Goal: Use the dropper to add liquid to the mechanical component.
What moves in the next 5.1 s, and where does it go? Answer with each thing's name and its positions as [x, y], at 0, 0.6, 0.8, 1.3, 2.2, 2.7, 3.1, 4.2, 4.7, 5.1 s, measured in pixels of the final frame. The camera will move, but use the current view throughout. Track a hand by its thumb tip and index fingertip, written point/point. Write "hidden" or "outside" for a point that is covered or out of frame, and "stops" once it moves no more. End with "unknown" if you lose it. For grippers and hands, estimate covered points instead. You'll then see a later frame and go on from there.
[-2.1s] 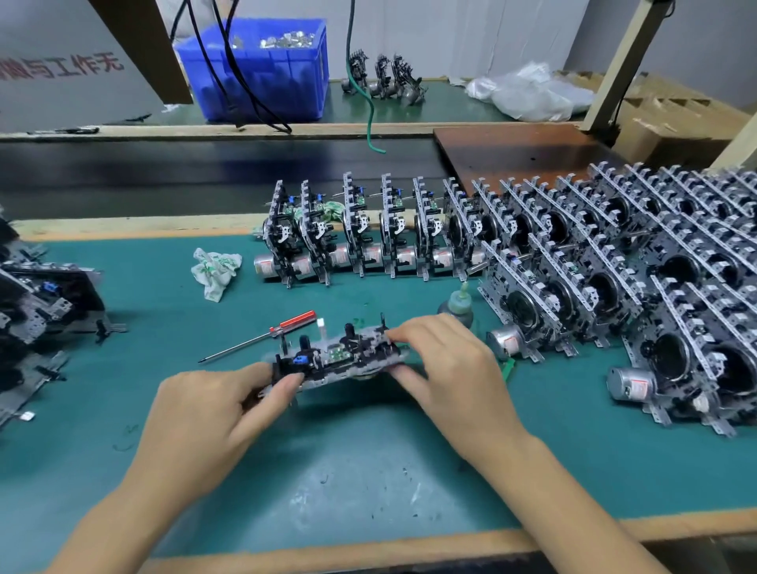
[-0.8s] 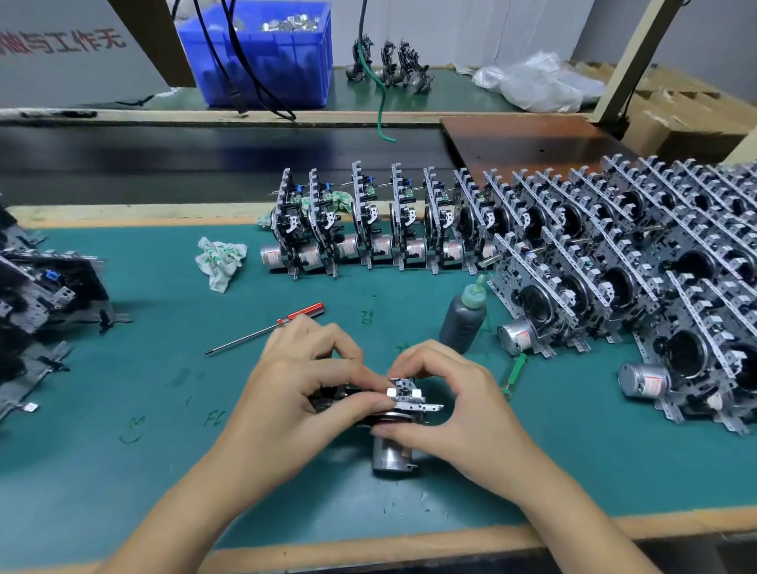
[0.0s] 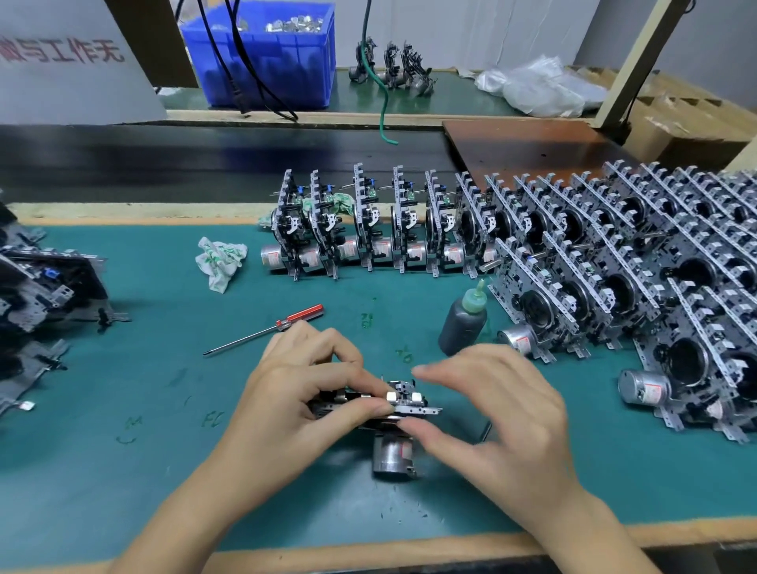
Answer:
metal cassette mechanism with motor: [369, 412] [367, 411] [350, 405] [368, 388] [335, 393] [355, 389] [332, 377] [349, 388] [355, 388] [371, 372]
dropper bottle with green cap: [464, 321] [464, 321] [464, 321] [464, 321] [464, 321] [464, 321] [446, 320] [396, 310] [341, 300] [341, 300]
left hand: [393, 397]/[399, 386] [394, 390]/[396, 379] [394, 352]/[402, 335] [374, 429]/[355, 388] [325, 485]/[303, 321] [328, 388]/[319, 388] [294, 378]/[297, 386] [310, 388]/[314, 374] [314, 388]/[319, 378] [356, 417]/[350, 388]
right hand: [399, 402]/[415, 370] [394, 396]/[404, 391] [397, 368]/[414, 377] [435, 400]/[430, 417] [399, 403]/[401, 438] [442, 343]/[475, 311] [442, 312]/[485, 297] [413, 320]/[431, 299] [421, 316]/[423, 366] [395, 342]/[422, 392]

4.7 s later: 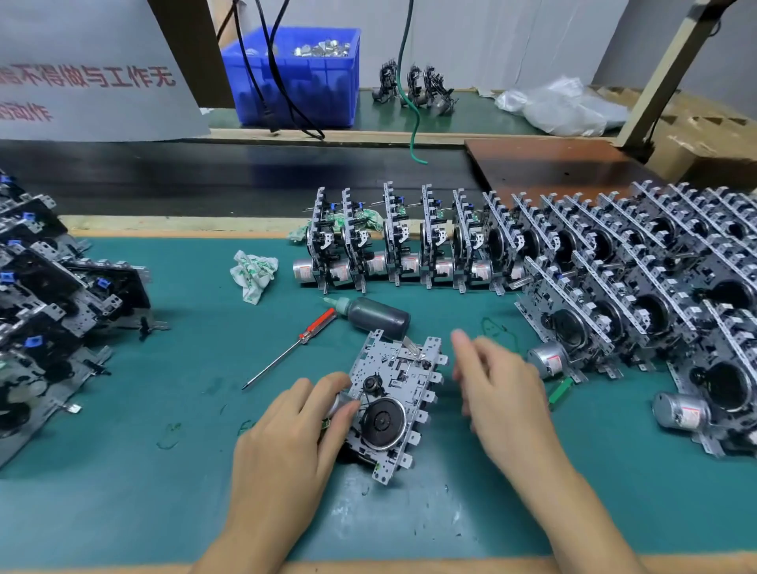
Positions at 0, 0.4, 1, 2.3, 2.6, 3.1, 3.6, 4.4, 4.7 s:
metal cassette mechanism with motor: [390, 402] [406, 387] [521, 318] stops
metal cassette mechanism with motor: [112, 296] [112, 296] [112, 296] [103, 301] [105, 301] [150, 278] [201, 276] [441, 401] [435, 425]
left hand: [351, 400]/[354, 391] [392, 431]/[385, 402] [521, 359]/[505, 338] [92, 270]/[80, 259] [99, 268]/[98, 256] [137, 235]/[133, 227] [184, 234]/[185, 234] [442, 433]/[443, 402] [432, 521]/[429, 358]
right hand: [456, 333]/[456, 382] [432, 358]/[457, 409] [526, 274]/[547, 293] [125, 263]/[132, 261] [135, 256]/[137, 257] [167, 218]/[158, 216] [223, 227]/[221, 230] [506, 413]/[480, 397] [500, 446]/[486, 429]

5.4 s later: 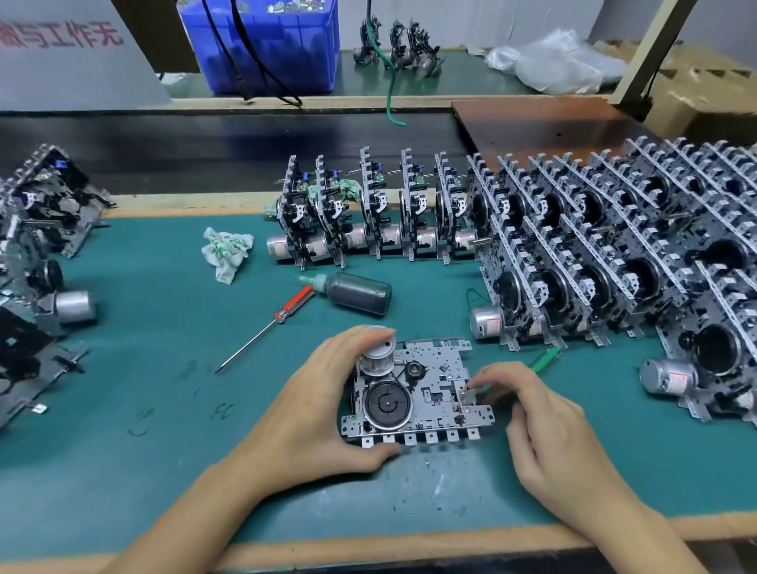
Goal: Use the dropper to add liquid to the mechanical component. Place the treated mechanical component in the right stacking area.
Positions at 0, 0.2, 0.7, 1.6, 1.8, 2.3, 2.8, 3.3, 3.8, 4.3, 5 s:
metal cassette mechanism with motor: [414, 391] [419, 390] [419, 391] [412, 367] [405, 357] [395, 362] [390, 355] [392, 359] stops
green-handled screwdriver: [539, 365] [539, 365] [539, 365] [539, 365] [539, 365] [494, 421] [497, 415] [480, 408] [516, 427] [520, 437] [526, 443]
left hand: [405, 449]/[401, 330] [410, 475]/[397, 316] [405, 482]/[399, 324] [329, 375]/[434, 350] [334, 349]/[438, 334] [389, 321]/[440, 338] [356, 299]/[430, 333] [359, 310]/[429, 333] [360, 312]/[390, 333] [362, 315]/[395, 337] [362, 311]/[398, 335]
right hand: [514, 411]/[474, 379] [519, 413]/[472, 386] [463, 421]/[455, 344] [460, 461]/[371, 398] [427, 427]/[422, 414] [487, 415]/[492, 414] [429, 370]/[450, 409] [426, 367]/[453, 415] [427, 363]/[458, 424] stops

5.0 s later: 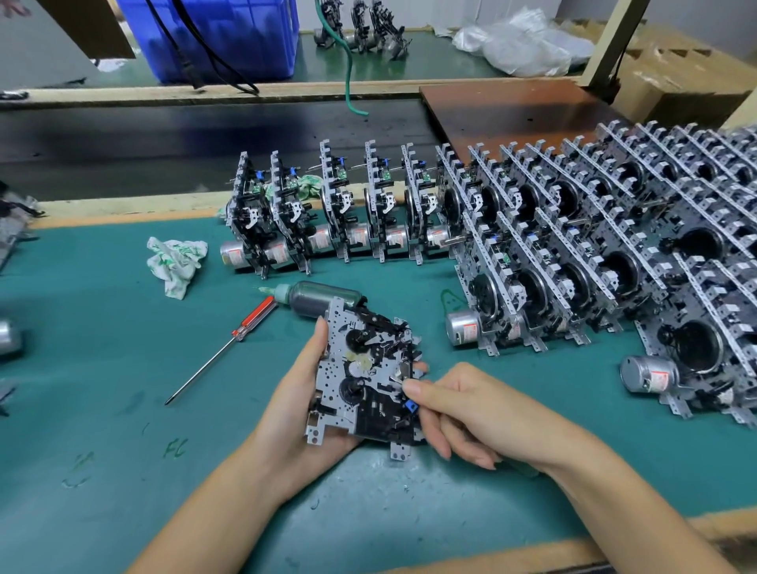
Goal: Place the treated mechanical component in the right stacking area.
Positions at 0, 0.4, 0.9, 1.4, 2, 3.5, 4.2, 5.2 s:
metal cassette mechanism with motor: [367, 376] [370, 377] [369, 380] [351, 385] [380, 402] [392, 387] [394, 387] [389, 410]
green-handled screwdriver: [509, 462] [498, 454] [485, 399] [474, 358] [462, 375] [475, 368] [482, 372] [481, 384]
left hand: [330, 322]/[372, 342] [330, 324]/[372, 344] [331, 321]/[401, 343] [324, 327]/[386, 349] [354, 287]/[344, 374] [369, 443]/[304, 457] [404, 476]/[308, 451] [350, 426]/[302, 440]
right hand: [397, 378]/[439, 451] [405, 374]/[446, 446] [402, 380]/[456, 448] [472, 356]/[473, 400] [418, 442]/[466, 412] [419, 447]/[474, 411] [414, 435]/[470, 417] [448, 417]/[477, 443]

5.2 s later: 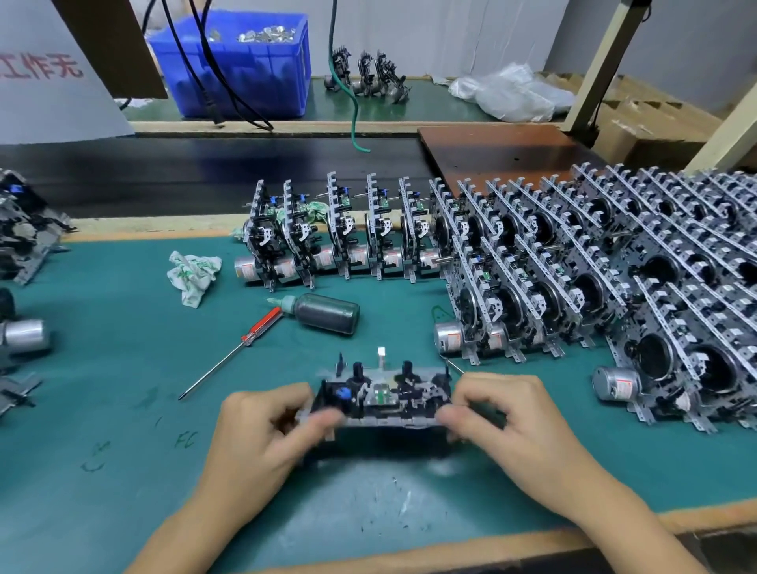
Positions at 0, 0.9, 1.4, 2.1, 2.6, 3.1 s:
metal cassette mechanism with motor: [381, 400] [380, 422] [395, 406] [426, 314] [427, 302] [425, 302]
green-handled screwdriver: [455, 369] [542, 435] stops
left hand: [347, 406]/[303, 428] [358, 422]/[289, 374] [448, 490]/[369, 492] [415, 339]/[415, 330] [416, 330]/[416, 309] [417, 328]/[417, 296]
right hand: [431, 404]/[458, 435] [388, 445]/[393, 403] [397, 421]/[418, 403] [410, 345]/[433, 306] [420, 331]/[439, 297] [423, 328]/[441, 302]

